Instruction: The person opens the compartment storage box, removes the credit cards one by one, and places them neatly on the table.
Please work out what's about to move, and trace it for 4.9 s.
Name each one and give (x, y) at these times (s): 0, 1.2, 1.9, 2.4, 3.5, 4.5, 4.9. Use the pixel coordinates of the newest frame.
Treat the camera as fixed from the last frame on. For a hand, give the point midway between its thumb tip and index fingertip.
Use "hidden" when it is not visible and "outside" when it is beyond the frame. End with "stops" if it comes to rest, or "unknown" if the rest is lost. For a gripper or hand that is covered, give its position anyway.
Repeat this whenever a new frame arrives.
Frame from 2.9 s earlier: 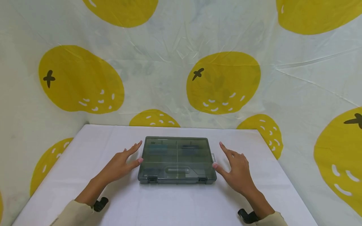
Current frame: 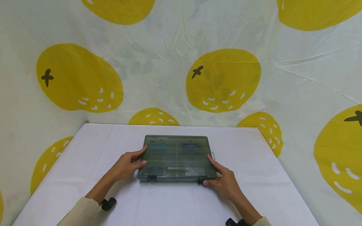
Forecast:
right hand: (209, 170) (209, 163) (176, 165) (159, 166) (156, 166) (156, 166) (155, 169)

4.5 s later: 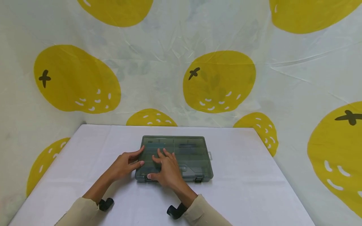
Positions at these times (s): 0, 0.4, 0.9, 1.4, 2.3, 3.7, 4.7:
left hand: (147, 155) (147, 155) (147, 155) (147, 155) (146, 156) (142, 159) (141, 163)
right hand: (153, 166) (153, 169) (154, 171) (155, 171) (175, 174) (179, 175) (184, 154)

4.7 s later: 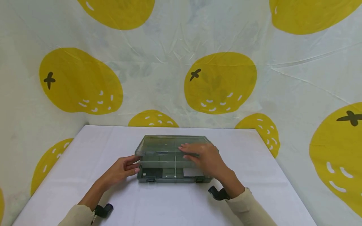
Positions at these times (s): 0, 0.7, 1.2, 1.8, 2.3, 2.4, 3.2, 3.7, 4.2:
right hand: (185, 155) (199, 137) (209, 129) (217, 117) (219, 113) (219, 113) (213, 117) (211, 118) (209, 118)

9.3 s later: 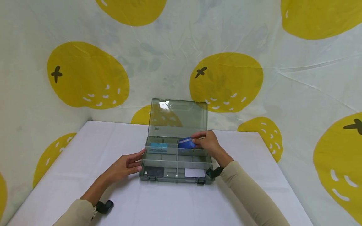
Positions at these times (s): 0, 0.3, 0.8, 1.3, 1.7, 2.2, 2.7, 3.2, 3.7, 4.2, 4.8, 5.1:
dark blue credit card: (187, 144) (192, 138) (210, 130) (219, 130) (220, 135) (220, 138) stops
right hand: (196, 139) (203, 134) (221, 127) (230, 128) (231, 133) (232, 136) (232, 134) (210, 124) (187, 129) (171, 133) (159, 137) (156, 137)

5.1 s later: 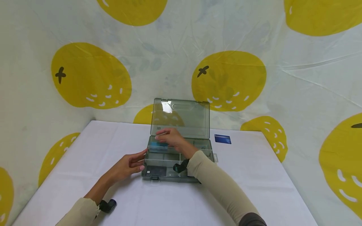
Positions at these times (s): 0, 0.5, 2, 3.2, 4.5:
light blue credit card: (158, 146) (157, 145) (163, 135) (205, 130) (224, 149)
right hand: (158, 136) (162, 135) (172, 132) (216, 129) (235, 146)

